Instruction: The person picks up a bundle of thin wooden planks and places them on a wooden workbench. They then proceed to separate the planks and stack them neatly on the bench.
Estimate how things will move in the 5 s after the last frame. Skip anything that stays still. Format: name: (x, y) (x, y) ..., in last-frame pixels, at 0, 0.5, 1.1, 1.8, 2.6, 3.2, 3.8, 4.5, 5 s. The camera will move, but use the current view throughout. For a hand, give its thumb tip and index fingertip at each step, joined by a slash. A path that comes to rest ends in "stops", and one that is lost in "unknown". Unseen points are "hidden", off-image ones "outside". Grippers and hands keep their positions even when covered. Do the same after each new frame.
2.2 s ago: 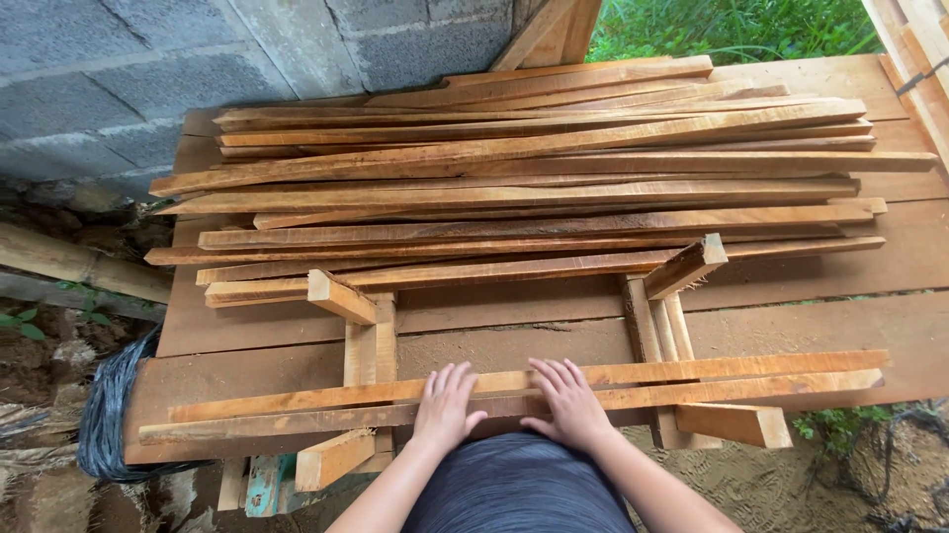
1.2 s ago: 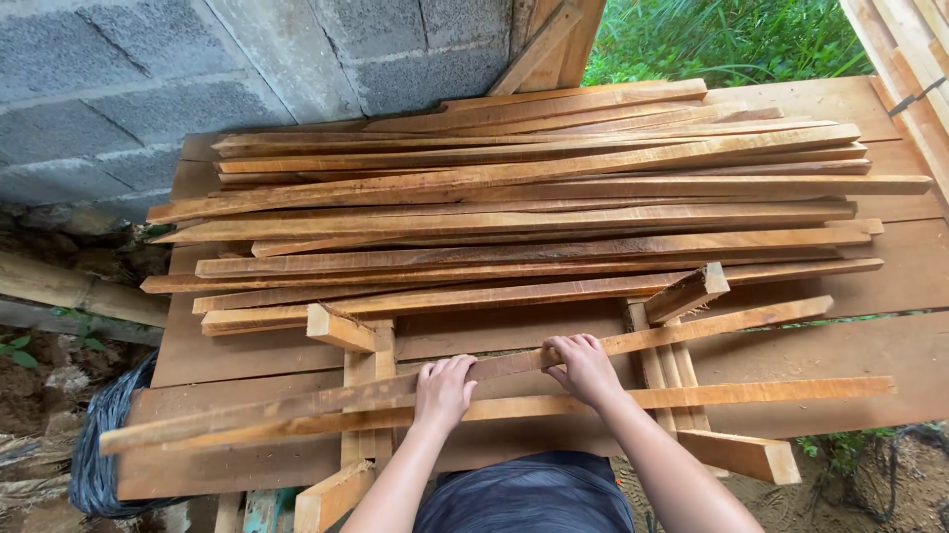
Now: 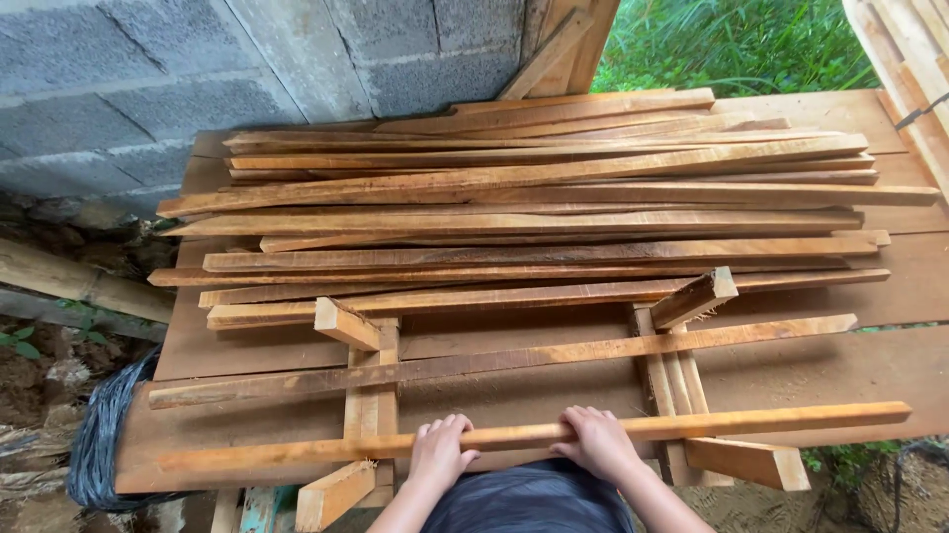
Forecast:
dark brown wooden plank: (504, 360) (504, 360) (504, 360) (504, 360) (513, 414) stops
left hand: (477, 455)/(468, 432) (488, 454)/(479, 432) (497, 457)/(475, 436) (487, 450)/(479, 428) (484, 449)/(464, 387) (484, 446)/(465, 387) (484, 446)/(468, 396) (486, 451)/(462, 386) (487, 448)/(466, 403)
right hand: (552, 446)/(562, 421) (546, 448)/(559, 419) (544, 447)/(559, 426) (534, 440)/(547, 418) (530, 417)/(537, 402) (520, 419)/(531, 403) (523, 413)/(534, 393) (522, 417)/(534, 401) (511, 423)/(535, 401)

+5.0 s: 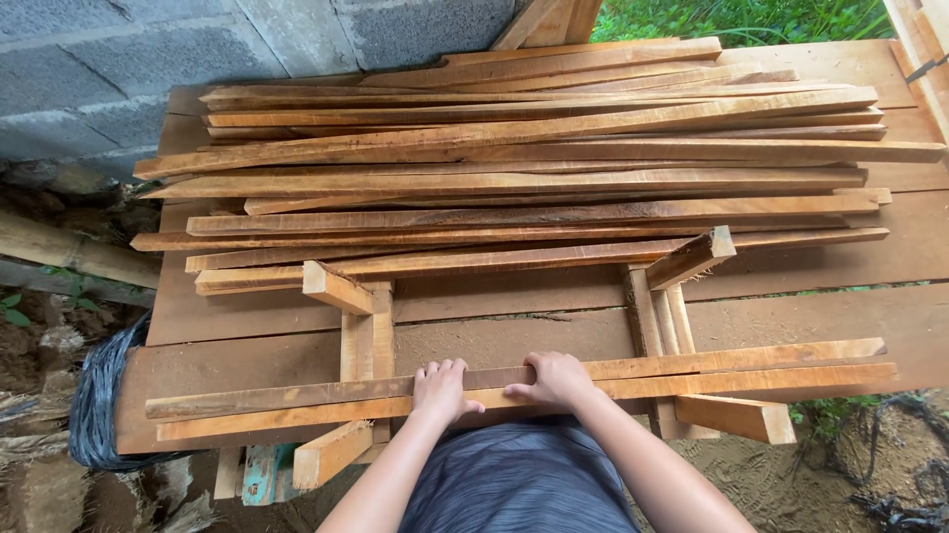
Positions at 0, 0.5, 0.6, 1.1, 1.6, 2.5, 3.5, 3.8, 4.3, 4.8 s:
pale-ended wooden plank: (541, 256) (541, 256) (541, 256) (533, 259) (532, 224) (522, 331) (535, 353) stops
left hand: (482, 409)/(461, 367) (482, 418)/(459, 380) (481, 419)/(458, 383) (458, 296)/(446, 261) (434, 257)/(429, 230) (444, 357)/(438, 332) (485, 411)/(485, 384) stops
right hand: (506, 385)/(529, 364) (503, 401)/(533, 386) (499, 389)/(533, 385) (554, 280)/(561, 251) (574, 241)/(576, 214) (561, 345)/(564, 319) (522, 359)/(536, 342) (521, 360)/(538, 344) (511, 359)/(523, 336) (502, 362)/(526, 348)

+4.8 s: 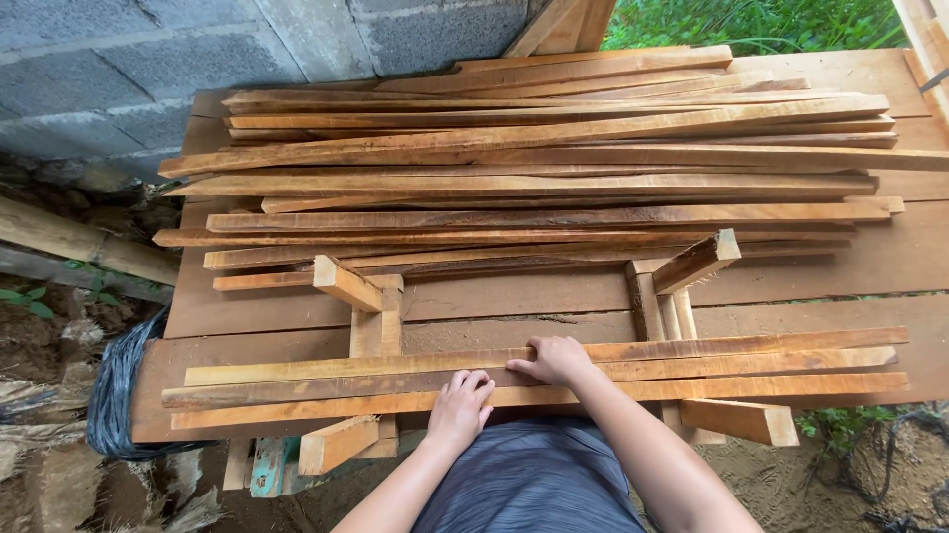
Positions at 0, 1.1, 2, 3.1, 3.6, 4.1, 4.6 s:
curved golden wooden plank: (523, 136) (523, 136) (523, 136) (515, 185) (529, 251) (505, 319) (525, 314)
left hand: (490, 410)/(490, 386) (501, 380)/(486, 388) (455, 185)/(440, 163) (444, 208)/(437, 187) (456, 286)/(441, 249) (472, 338)/(460, 317) (507, 399)/(497, 357)
right hand: (507, 364)/(532, 351) (502, 353)/(531, 359) (565, 177)/(593, 139) (569, 207)/(581, 185) (600, 279)/(616, 245) (563, 329)/(575, 305) (531, 314)/(541, 297)

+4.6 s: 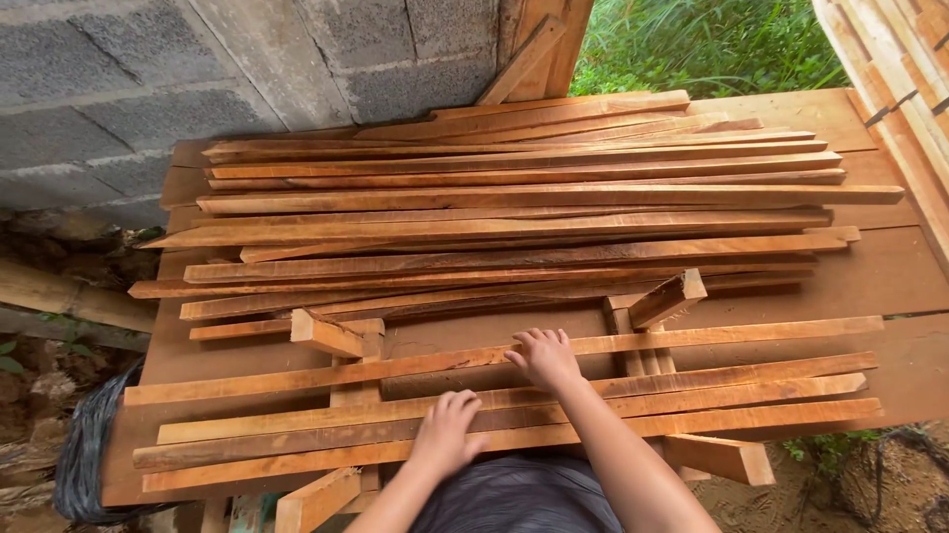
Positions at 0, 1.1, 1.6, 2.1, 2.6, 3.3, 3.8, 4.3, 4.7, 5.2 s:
curved golden wooden plank: (501, 355) (505, 371) (507, 372) (504, 375) (503, 374) (506, 376) (503, 375) (505, 375) (513, 369) (513, 373)
left hand: (486, 443)/(475, 400) (479, 452)/(475, 400) (479, 452)/(475, 399) (484, 443)/(450, 363) (469, 458)/(448, 368) (467, 458)/(449, 370) (465, 455)/(450, 367) (474, 462)/(450, 368) (481, 450)/(458, 374) (478, 446)/(467, 398)
right hand: (509, 354)/(518, 335) (504, 381)/(521, 361) (497, 382)/(509, 362) (494, 386)/(509, 364) (493, 390)/(505, 363) (534, 453)/(545, 363) (553, 446)/(542, 359) (531, 438)/(542, 358) (497, 393)/(530, 362) (477, 392)/(520, 378)

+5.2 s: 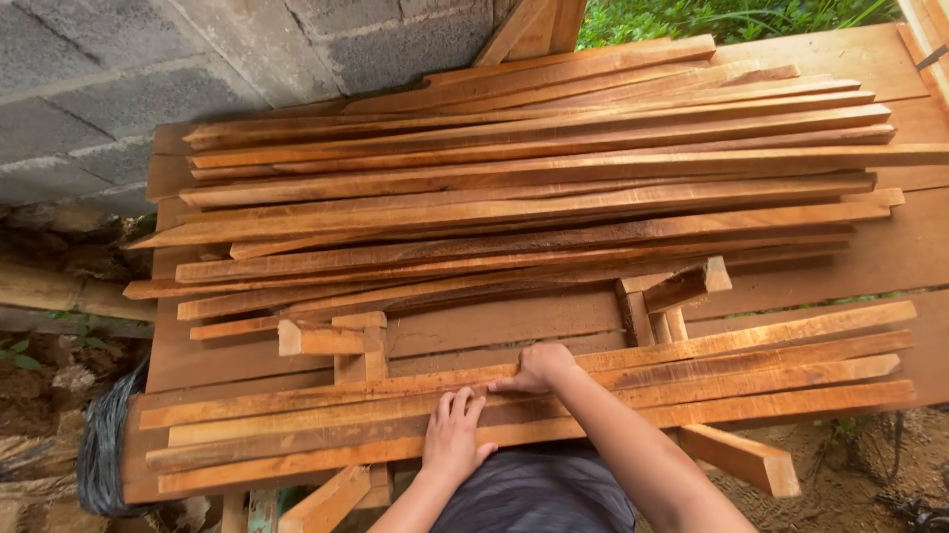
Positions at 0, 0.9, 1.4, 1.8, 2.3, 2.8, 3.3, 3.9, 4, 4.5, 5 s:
long tan wooden plank: (564, 169) (543, 179) (534, 229) (519, 405) (520, 474) (525, 459) (532, 449) (536, 444) (538, 440) stops
left hand: (493, 449)/(480, 399) (451, 207)/(436, 183) (426, 254)/(421, 232) (433, 431)/(427, 401) (455, 493)/(447, 451) (460, 472)/(454, 444) (472, 464)/(457, 433) (506, 399)/(480, 363) stops
right hand: (491, 393)/(535, 373) (557, 200)/(566, 179) (573, 246)/(597, 216) (579, 421)/(596, 377) (579, 476)/(601, 439) (573, 459)/(592, 428) (555, 460)/(573, 423) (541, 455)/(546, 424) (540, 453)/(546, 423) (537, 449)/(541, 419) (533, 454)/(534, 425)

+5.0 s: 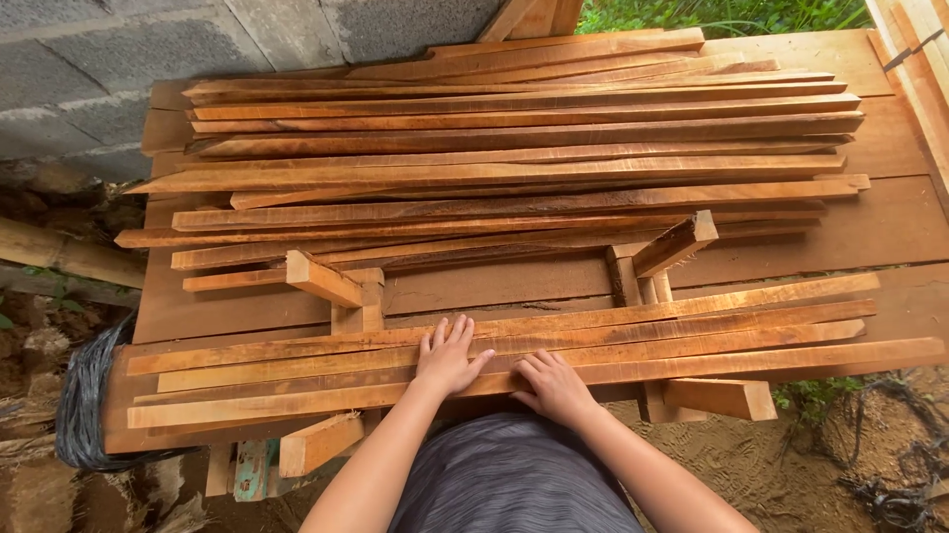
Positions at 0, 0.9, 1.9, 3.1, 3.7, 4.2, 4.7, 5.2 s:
thin tapered wooden plank: (504, 87) (504, 87) (504, 87) (504, 87) (504, 87) (504, 87) (481, 96) (478, 91)
left hand: (492, 353)/(468, 319) (494, 355)/(469, 316) (487, 370)/(469, 327) (501, 329)/(490, 328) (444, 163)/(428, 147) (436, 132)/(407, 107) (424, 119)/(408, 112) (422, 114)/(408, 103)
right hand: (516, 396)/(518, 369) (509, 401)/(506, 374) (497, 398)/(510, 373) (505, 273)/(514, 263) (527, 153)/(546, 126) (524, 128)/(543, 97) (518, 108)/(533, 109) (511, 106)/(532, 107)

